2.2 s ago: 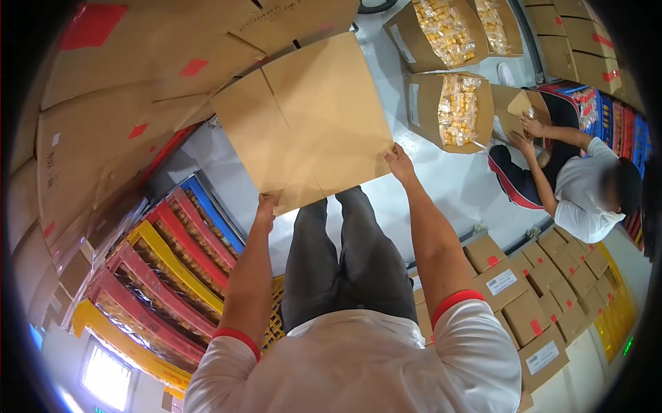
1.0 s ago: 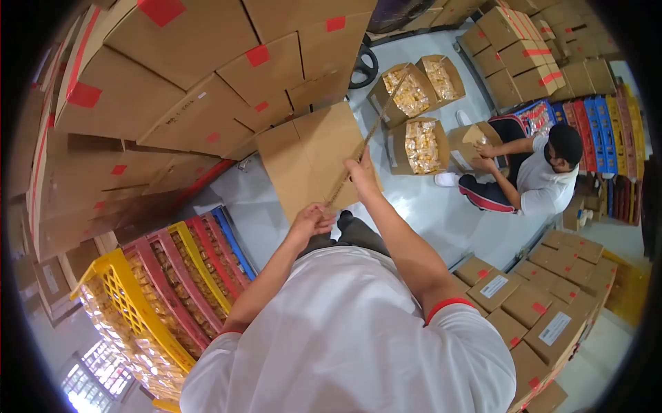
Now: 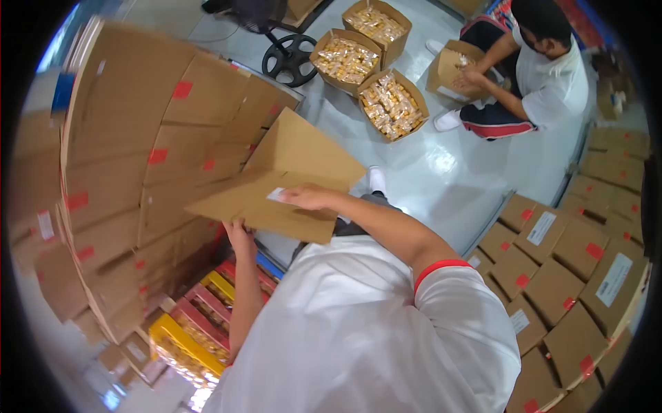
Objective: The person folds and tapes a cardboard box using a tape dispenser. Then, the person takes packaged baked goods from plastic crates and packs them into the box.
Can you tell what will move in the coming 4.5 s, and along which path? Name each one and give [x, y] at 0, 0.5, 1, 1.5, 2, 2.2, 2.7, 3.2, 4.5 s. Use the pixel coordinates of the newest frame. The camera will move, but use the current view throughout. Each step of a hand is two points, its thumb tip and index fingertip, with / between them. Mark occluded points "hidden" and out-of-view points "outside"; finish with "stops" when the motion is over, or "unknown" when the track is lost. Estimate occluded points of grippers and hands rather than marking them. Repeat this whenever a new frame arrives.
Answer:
brown cardboard box with white label: [267, 204] [280, 212] [264, 232] [262, 203] [266, 195] [254, 209] [257, 215] [264, 177] [239, 202]
flattened cardboard carton: [305, 160] [294, 165] [287, 179] [297, 162] [222, 171] stops
left hand: [242, 217]/[231, 207] [240, 235]/[232, 229] [217, 251]/[216, 245] [221, 215]/[202, 205] [238, 203]/[224, 198] [240, 195]/[225, 190] [237, 203]/[207, 193] [262, 243]/[250, 201] [226, 227]/[211, 216]
right hand: [283, 200]/[281, 196] [345, 153]/[351, 148] [330, 166]/[329, 160] [338, 159]/[338, 151] [266, 193]/[268, 188] [251, 213]/[250, 199] [256, 211]/[248, 195] [267, 142]/[278, 143] [244, 213]/[242, 205]

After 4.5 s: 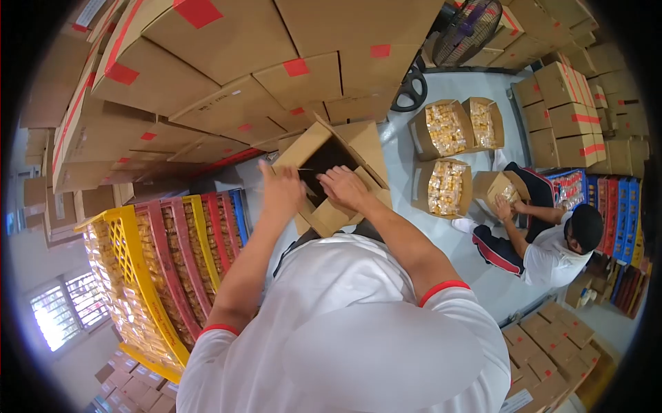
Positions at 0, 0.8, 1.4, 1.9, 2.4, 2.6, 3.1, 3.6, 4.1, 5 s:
brown cardboard box with white label: [329, 178] [320, 166] [317, 169] [315, 174] [317, 168] [313, 171] [293, 185] [299, 177] [313, 175] [292, 170]
blue tape dispenser: outside outside outside outside outside outside outside [473, 84] [351, 154] [337, 197]
left hand: [300, 189]/[291, 166] [334, 173]/[323, 142] [302, 154]/[279, 136] [296, 155]/[279, 141] [294, 156]/[282, 135] [294, 156]/[281, 135] [294, 165]/[271, 143] [305, 168]/[280, 140] [309, 166]/[285, 136] [323, 178]/[326, 187]
right hand: [322, 189]/[323, 180] [358, 155]/[353, 132] [321, 198]/[323, 171] [351, 173]/[362, 161] [379, 137]/[392, 127] [354, 153]/[356, 144] outside [459, 93]/[474, 80] [347, 164]/[358, 134] [342, 210]/[333, 182]

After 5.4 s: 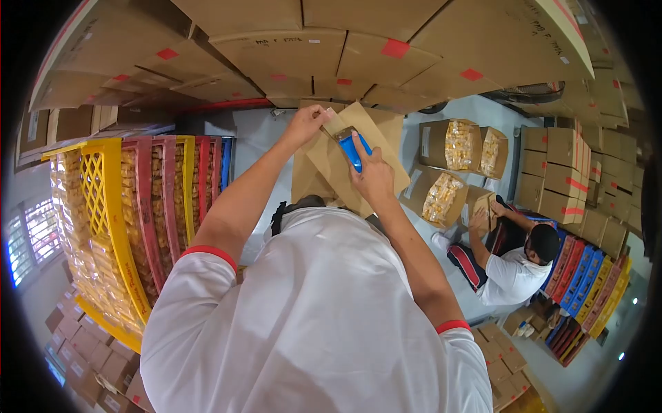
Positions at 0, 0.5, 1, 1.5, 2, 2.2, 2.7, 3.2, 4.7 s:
brown cardboard box with white label: [346, 157] [348, 159] [355, 158] [365, 161] [386, 185] [390, 193] [376, 190] [371, 187] [385, 170]
blue tape dispenser: [351, 148] [345, 141] [382, 193] [394, 216] [401, 221] [403, 226] [420, 198] [420, 148] [416, 197]
left hand: [330, 115]/[325, 118] [327, 114]/[319, 111] [341, 122]/[337, 119] [378, 218]/[389, 183] [378, 213]/[402, 201] [382, 214]/[398, 203] [378, 170]/[364, 144] [376, 166]/[357, 146] [417, 168]/[416, 178]
right hand: [353, 167]/[356, 132] [345, 159]/[347, 125] [383, 207]/[382, 179] [393, 227]/[398, 205] [407, 235]/[408, 217] [391, 218]/[392, 210] [429, 200]/[424, 200] [429, 147]/[428, 149] [409, 206]/[437, 196]

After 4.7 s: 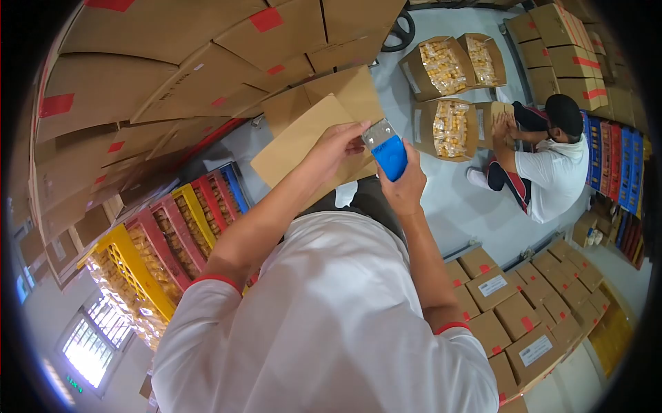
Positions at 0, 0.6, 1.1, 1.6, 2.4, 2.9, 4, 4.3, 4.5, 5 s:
brown cardboard box with white label: [305, 150] [305, 150] [315, 149] [319, 142] [336, 149] [346, 144] [347, 144] [315, 146] [310, 154] [316, 145]
blue tape dispenser: [386, 150] [364, 125] [357, 124] [359, 124] [407, 192] [403, 179] [399, 94] [359, 151] [312, 78] [364, 95]
left hand: [361, 120]/[374, 130] [329, 77]/[329, 79] [319, 92]/[311, 85] [315, 77]/[331, 81] [350, 80]/[349, 84] [381, 160]/[388, 126] [339, 104]/[327, 83] [319, 101]/[315, 108] stops
right hand: [381, 164]/[407, 139] [367, 146]/[369, 109] [362, 147]/[361, 109] [362, 146]/[365, 107] [407, 212]/[409, 179] [401, 182]/[400, 165] [390, 88]/[404, 89] [358, 158]/[366, 133] [317, 92]/[328, 72] [354, 103]/[374, 88]

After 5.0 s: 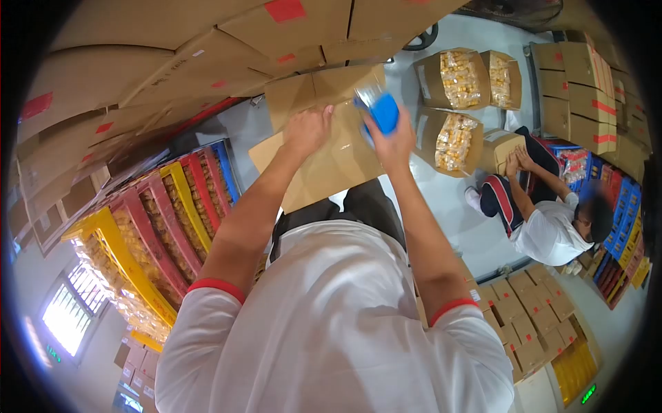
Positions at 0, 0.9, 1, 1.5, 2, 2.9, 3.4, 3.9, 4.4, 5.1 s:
brown cardboard box with white label: [319, 160] [340, 159] [338, 160] [331, 134] [325, 164] [315, 159] [317, 164] [317, 164] [322, 156] [328, 154]
blue tape dispenser: [379, 110] [387, 126] [398, 166] [407, 174] [396, 107] [409, 158] [400, 161] [372, 135] [352, 112] [396, 163]
left hand: [330, 109]/[325, 111] [359, 107]/[347, 107] [363, 109]/[350, 102] [296, 96]/[275, 98] [314, 166]/[293, 114] [316, 163]/[303, 112] [346, 155]/[325, 115] [335, 86]/[336, 90] [326, 90]/[319, 84] [341, 66]/[346, 79]
right hand: [367, 118]/[392, 104] [385, 121]/[387, 123] [398, 161]/[398, 160] [417, 169]/[404, 160] [384, 109]/[408, 104] [388, 158]/[418, 147] [384, 170]/[413, 154] [371, 156]/[380, 120] [358, 134]/[357, 96] [399, 184]/[401, 146]

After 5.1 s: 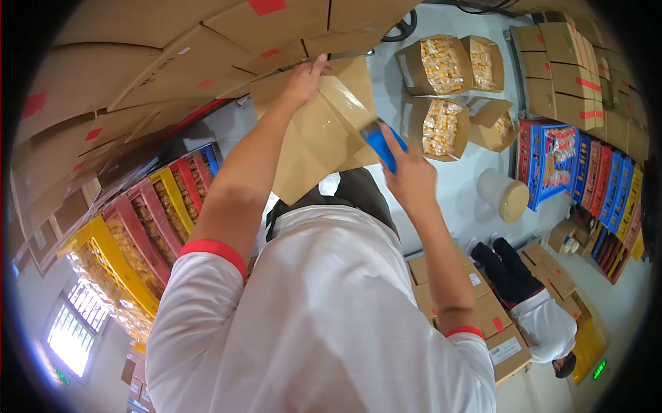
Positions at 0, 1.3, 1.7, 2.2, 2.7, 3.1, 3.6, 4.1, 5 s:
brown cardboard box with white label: [316, 139] [327, 131] [329, 126] [310, 136] [311, 141] [328, 136] [334, 142] [314, 148] [284, 170]
blue tape dispenser: [384, 144] [397, 139] [370, 80] [333, 103] [381, 131] [366, 87] [346, 70] [419, 138] hidden
left hand: [322, 56]/[328, 69] [364, 136]/[384, 97] [376, 139]/[385, 98] [303, 90]/[298, 99] [314, 99]/[310, 103] [337, 109]/[346, 94] [336, 96]/[330, 94] [371, 155]/[363, 135] [230, 157]/[234, 151]
right hand: [388, 164]/[387, 126] [400, 135]/[396, 133] [365, 82]/[370, 82] [342, 118]/[348, 93] [369, 141]/[387, 121] [359, 89]/[374, 81] [349, 65]/[351, 67] [416, 142]/[421, 126] unknown

